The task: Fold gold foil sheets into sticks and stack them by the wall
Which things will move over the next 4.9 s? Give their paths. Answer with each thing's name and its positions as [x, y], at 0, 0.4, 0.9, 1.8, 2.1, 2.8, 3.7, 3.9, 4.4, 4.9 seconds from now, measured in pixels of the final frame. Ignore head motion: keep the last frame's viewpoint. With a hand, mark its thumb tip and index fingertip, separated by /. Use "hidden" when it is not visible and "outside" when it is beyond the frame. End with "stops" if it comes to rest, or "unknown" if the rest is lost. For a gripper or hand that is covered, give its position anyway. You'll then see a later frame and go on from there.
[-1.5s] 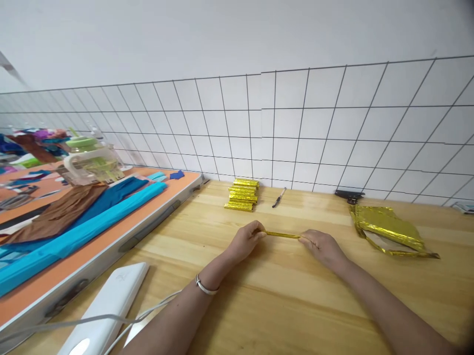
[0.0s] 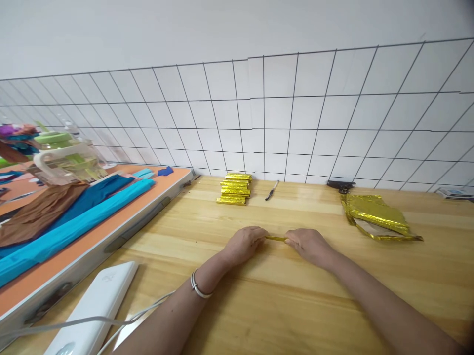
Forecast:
folded gold foil stick: [276, 238] [274, 230] [274, 228] [278, 236] [278, 241] [276, 237] [274, 231] [273, 229] [273, 232] [278, 242]
left hand: [263, 238]/[270, 240] [260, 229]/[260, 233] [257, 227]/[254, 231] [272, 240]/[275, 237] [276, 242]/[277, 244] [263, 235]/[265, 239] [256, 231]/[261, 232] [255, 229]/[260, 230] [258, 231]/[262, 231] [274, 245]/[274, 247]
right hand: [288, 240]/[289, 245] [292, 234]/[287, 235] [294, 233]/[297, 238] [287, 240]/[287, 242] [282, 244]/[283, 248] [287, 239]/[289, 242] [293, 235]/[284, 231] [293, 234]/[285, 228] [291, 236]/[286, 233] [283, 245]/[283, 251]

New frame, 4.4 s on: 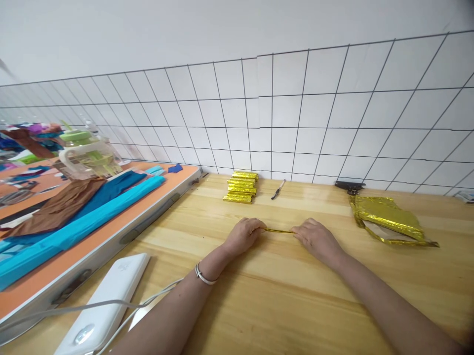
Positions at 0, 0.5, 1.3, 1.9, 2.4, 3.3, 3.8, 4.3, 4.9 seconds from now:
folded gold foil stick: [278, 231] [283, 241] [280, 240] [279, 233] [279, 233] [282, 241] [282, 244] [281, 240] [282, 233]
left hand: [263, 229]/[267, 230] [279, 244]/[279, 246] [270, 238]/[271, 242] [263, 232]/[268, 234] [263, 231]/[266, 232] [277, 242]/[279, 247] [275, 241]/[276, 246] [270, 236]/[271, 241] [267, 229]/[271, 229]
right hand: [297, 236]/[292, 233] [288, 244]/[288, 250] [291, 242]/[293, 248] [297, 236]/[294, 241] [295, 237]/[288, 236] [286, 245]/[287, 250] [285, 245]/[288, 251] [293, 240]/[295, 247] [300, 235]/[290, 229]

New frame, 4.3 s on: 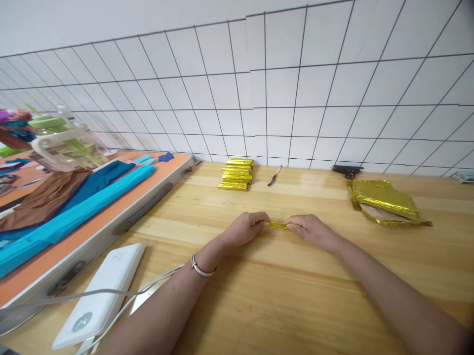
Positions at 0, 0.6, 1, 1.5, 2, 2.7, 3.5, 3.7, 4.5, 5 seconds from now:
folded gold foil stick: [278, 225] [278, 218] [277, 216] [287, 221] [290, 219] [285, 224] [285, 226] [279, 215] stops
left hand: [266, 222]/[268, 227] [263, 215]/[268, 215] [262, 212]/[266, 211] [274, 229]/[276, 222] [287, 237]/[286, 232] [287, 227]/[286, 227] [282, 221]/[280, 231] [277, 215]/[277, 226] [270, 209]/[264, 196] [267, 208]/[263, 200]
right hand: [290, 225]/[292, 232] [297, 220]/[287, 214] [298, 217]/[289, 206] [304, 209]/[293, 208] [306, 203]/[291, 203] [291, 216]/[285, 213] [287, 220]/[284, 206] [281, 231]/[283, 208] [287, 227]/[279, 211] [288, 227]/[282, 209]

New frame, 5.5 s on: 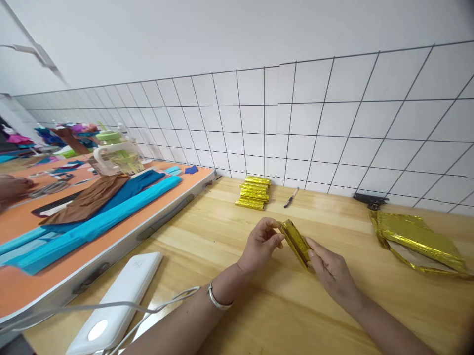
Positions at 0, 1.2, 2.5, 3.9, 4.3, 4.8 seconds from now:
folded gold foil stick: [296, 244] [299, 242] [295, 248] [300, 227] stops
left hand: [286, 235]/[279, 228] [286, 234]/[282, 237] [285, 233]/[282, 235] [276, 226]/[274, 220] [277, 229]/[275, 223] [280, 231]/[277, 226]
right hand: [311, 255]/[303, 237] [314, 250]/[306, 239] [308, 257]/[299, 239] [324, 238]/[328, 228] [327, 237]/[327, 224] [330, 238]/[328, 221]

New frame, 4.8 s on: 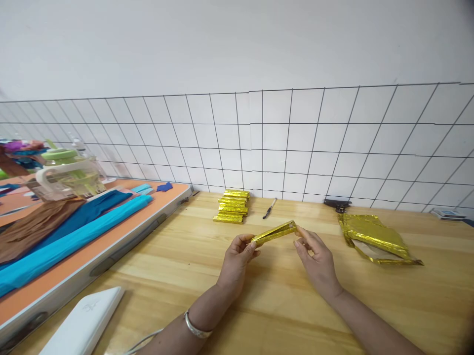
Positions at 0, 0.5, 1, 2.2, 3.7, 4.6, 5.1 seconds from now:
folded gold foil stick: [274, 234] [274, 235] [279, 240] [276, 250] stops
left hand: [255, 243]/[253, 237] [258, 245]/[255, 240] [265, 250]/[261, 245] [269, 254]/[270, 249] [268, 254]/[268, 248] [267, 256]/[267, 248] [259, 256]/[260, 244]
right hand: [299, 243]/[297, 227] [300, 240]/[298, 231] [303, 236]/[302, 237] [292, 245]/[291, 244] [292, 246]/[289, 244] [290, 250]/[288, 241] [292, 252]/[288, 245]

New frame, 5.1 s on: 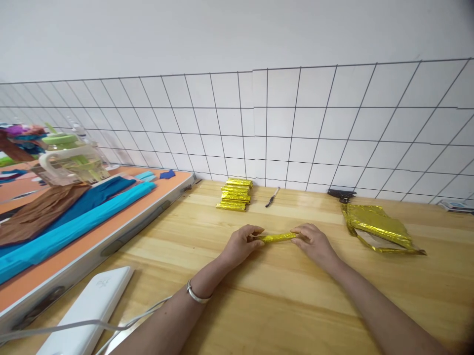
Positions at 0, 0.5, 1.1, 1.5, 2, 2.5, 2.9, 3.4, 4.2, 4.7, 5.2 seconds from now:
folded gold foil stick: [278, 238] [276, 240] [275, 239] [275, 238] [275, 237] [275, 241] [275, 242] [275, 242] [274, 232] [272, 242] [275, 253]
left hand: [263, 243]/[263, 231] [258, 244]/[260, 235] [257, 240]/[258, 235] [257, 240]/[258, 235] [255, 239]/[258, 235] [259, 243]/[257, 238] [259, 246]/[257, 243] [261, 242]/[259, 240] [262, 240]/[258, 222] [276, 246]/[270, 227] [289, 265]/[283, 239]
right hand: [295, 240]/[291, 233] [294, 242]/[290, 235] [293, 242]/[290, 238] [294, 243]/[290, 238] [294, 241]/[290, 236] [294, 241]/[291, 239] [294, 245]/[293, 244] [292, 245]/[287, 238] [293, 240]/[290, 234] [283, 252]/[279, 244] [273, 261]/[272, 261]

